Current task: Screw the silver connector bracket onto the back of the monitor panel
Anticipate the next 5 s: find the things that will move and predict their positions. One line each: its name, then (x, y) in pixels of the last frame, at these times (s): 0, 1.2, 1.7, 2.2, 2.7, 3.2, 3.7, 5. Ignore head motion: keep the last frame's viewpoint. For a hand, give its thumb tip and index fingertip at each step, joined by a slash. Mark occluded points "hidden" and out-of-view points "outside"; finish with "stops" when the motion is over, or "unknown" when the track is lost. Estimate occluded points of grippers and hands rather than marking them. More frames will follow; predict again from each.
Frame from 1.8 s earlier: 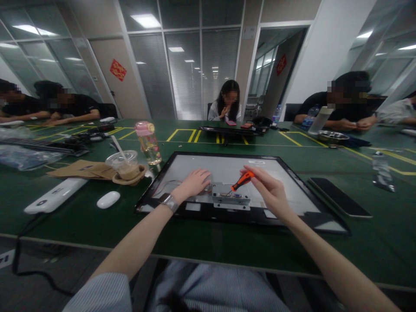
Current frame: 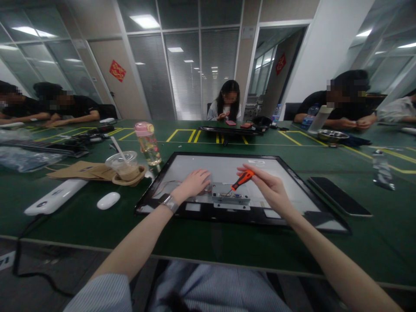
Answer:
right hand: (251, 176)/(242, 166) (249, 178)/(241, 172) (250, 177)/(241, 171) (252, 176)/(241, 168) (249, 180)/(246, 181) (252, 174)/(244, 172) stops

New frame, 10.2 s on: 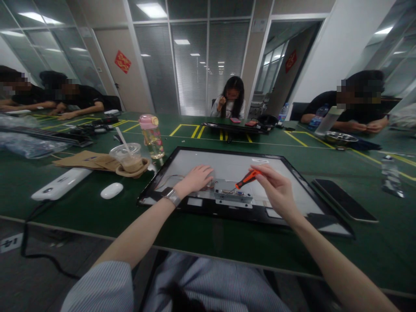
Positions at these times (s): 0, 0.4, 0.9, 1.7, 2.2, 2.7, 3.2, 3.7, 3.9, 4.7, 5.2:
orange and black screwdriver: (244, 181) (244, 182) (243, 181) (243, 181) (245, 181) (245, 183) (217, 197) (220, 196) (226, 188) (246, 177) (245, 177)
left hand: (212, 177)/(213, 171) (212, 178)/(213, 171) (212, 177)/(213, 171) (212, 177)/(213, 171) (212, 178)/(213, 171) (212, 177)/(214, 171) (213, 180)/(221, 179) stops
right hand: (254, 175)/(250, 167) (255, 176)/(249, 170) (254, 176)/(248, 169) (253, 177)/(251, 166) (255, 175)/(252, 168) (254, 177)/(251, 172) (243, 182)/(235, 185) (227, 199)/(228, 196) (235, 187)/(237, 184) (253, 173)/(254, 165) (251, 174)/(252, 166)

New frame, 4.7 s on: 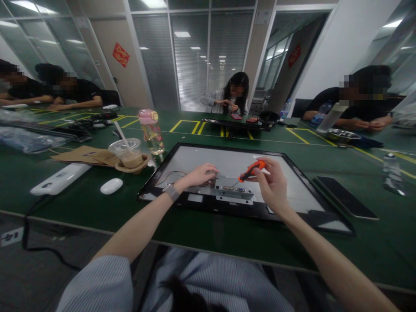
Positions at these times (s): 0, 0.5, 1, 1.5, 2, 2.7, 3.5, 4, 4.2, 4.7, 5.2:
orange and black screwdriver: (247, 173) (246, 174) (242, 176) (238, 177) (240, 176) (242, 175) (241, 175) (242, 176) (242, 176) (242, 177) (259, 170)
right hand: (255, 170)/(256, 162) (253, 171)/(254, 163) (247, 176)/(245, 166) (240, 177)/(236, 169) (243, 174)/(242, 163) (245, 173)/(248, 159) (246, 176)/(245, 162) (244, 178)/(247, 162) (245, 179)/(246, 163) (244, 179)/(248, 165) (258, 169)/(270, 149)

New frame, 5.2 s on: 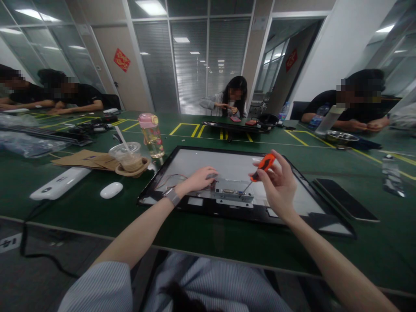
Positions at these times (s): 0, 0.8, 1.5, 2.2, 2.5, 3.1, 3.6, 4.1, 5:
right hand: (258, 172)/(269, 152) (253, 172)/(261, 158) (266, 163)/(260, 160) (270, 159)/(267, 160) (268, 160)/(265, 159) (266, 163)/(263, 164) (265, 166)/(262, 166) (266, 165)/(264, 167) (264, 167)/(257, 160)

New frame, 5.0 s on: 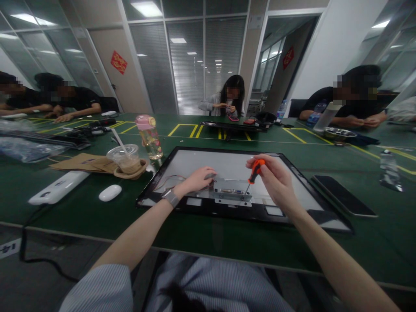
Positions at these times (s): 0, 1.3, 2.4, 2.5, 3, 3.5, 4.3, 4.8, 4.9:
right hand: (260, 165)/(254, 159) (253, 174)/(250, 162) (252, 174)/(252, 153) (252, 174)/(253, 151) (247, 176)/(249, 164) (251, 173)/(252, 158) stops

